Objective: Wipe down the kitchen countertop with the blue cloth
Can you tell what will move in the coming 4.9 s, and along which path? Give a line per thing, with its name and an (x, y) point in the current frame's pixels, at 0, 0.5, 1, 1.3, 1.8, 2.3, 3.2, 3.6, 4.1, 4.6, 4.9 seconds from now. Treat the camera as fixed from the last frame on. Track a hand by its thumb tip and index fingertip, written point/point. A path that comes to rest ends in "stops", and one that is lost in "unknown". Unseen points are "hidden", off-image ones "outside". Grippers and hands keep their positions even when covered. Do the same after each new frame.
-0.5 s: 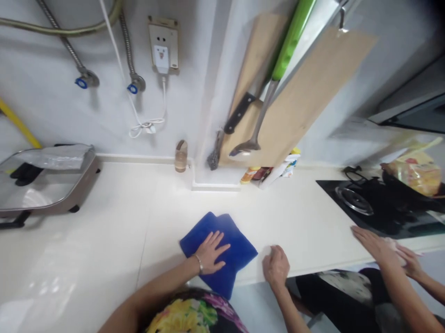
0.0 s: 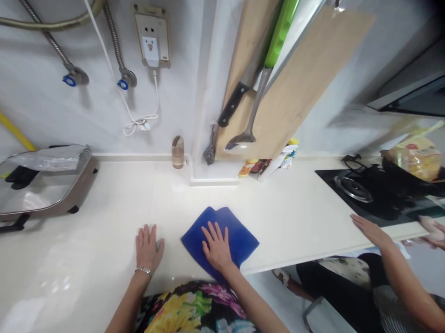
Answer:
blue cloth: (220, 242) (264, 242) (278, 226) (282, 215) (289, 199) (289, 192) (265, 234) (262, 216) (257, 194) (258, 198) (254, 211)
right hand: (204, 242)/(202, 228) (250, 238)/(250, 225) (264, 215)/(266, 206) (268, 204)/(270, 197) (274, 188)/(279, 184) (273, 182)/(275, 178) (260, 232)/(259, 218) (251, 210)/(254, 199) (248, 190)/(251, 181) (250, 194)/(252, 185) (246, 208)/(247, 198)

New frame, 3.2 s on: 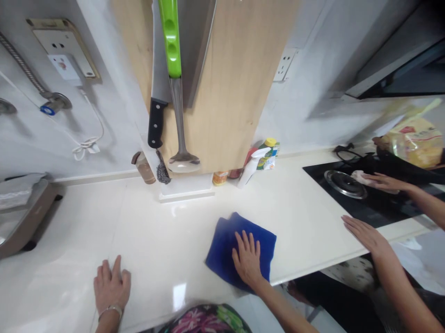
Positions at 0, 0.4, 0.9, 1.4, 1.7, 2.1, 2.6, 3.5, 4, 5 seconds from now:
blue cloth: (241, 252) (240, 230) (236, 203) (236, 208) (231, 225) (228, 256) (288, 248) (225, 275) (153, 291) (156, 282)
right hand: (235, 250)/(235, 234) (228, 224)/(231, 211) (226, 199)/(231, 189) (228, 205)/(231, 194) (222, 222)/(224, 210) (220, 257)/(216, 239) (281, 249)/(277, 234) (214, 279)/(215, 258) (142, 301)/(144, 275) (149, 293)/(137, 279)

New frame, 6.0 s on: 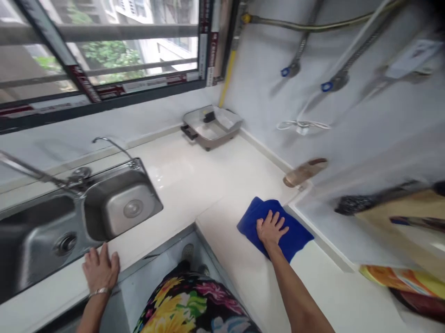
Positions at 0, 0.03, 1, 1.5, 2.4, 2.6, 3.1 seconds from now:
blue cloth: (274, 228) (269, 226) (227, 235) (186, 204) (158, 170) (156, 165) (157, 163)
right hand: (262, 220)/(270, 213) (257, 217)/(265, 210) (218, 237)/(210, 224) (177, 207)/(172, 196) (151, 173)/(148, 164) (147, 166)/(143, 159) (149, 166)/(146, 159)

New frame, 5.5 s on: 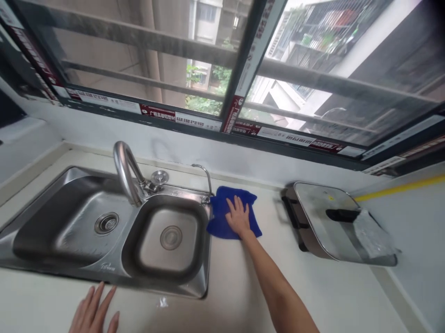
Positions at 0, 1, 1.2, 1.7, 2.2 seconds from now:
blue cloth: (234, 213) (259, 325) (247, 280) (235, 222) (233, 200)
right hand: (229, 212)/(227, 199) (257, 324)/(243, 298) (245, 280)/(239, 257) (232, 221)/(232, 207) (229, 196)/(232, 186)

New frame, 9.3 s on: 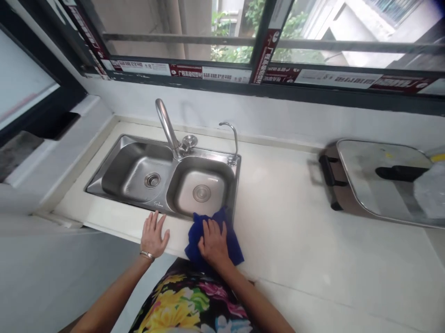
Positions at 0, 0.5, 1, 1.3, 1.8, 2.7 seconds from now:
blue cloth: (213, 240) (193, 241) (139, 227) (118, 225) (93, 217) (110, 227)
left hand: (168, 230)/(166, 215) (160, 238)/(163, 224) (111, 253)/(114, 241) (94, 258)/(94, 246) (91, 291)/(98, 277) (82, 260)/(91, 249)
right hand: (201, 238)/(203, 221) (187, 237)/(187, 220) (129, 233)/(125, 217) (108, 235)/(101, 221) (88, 224)/(77, 221) (104, 236)/(92, 233)

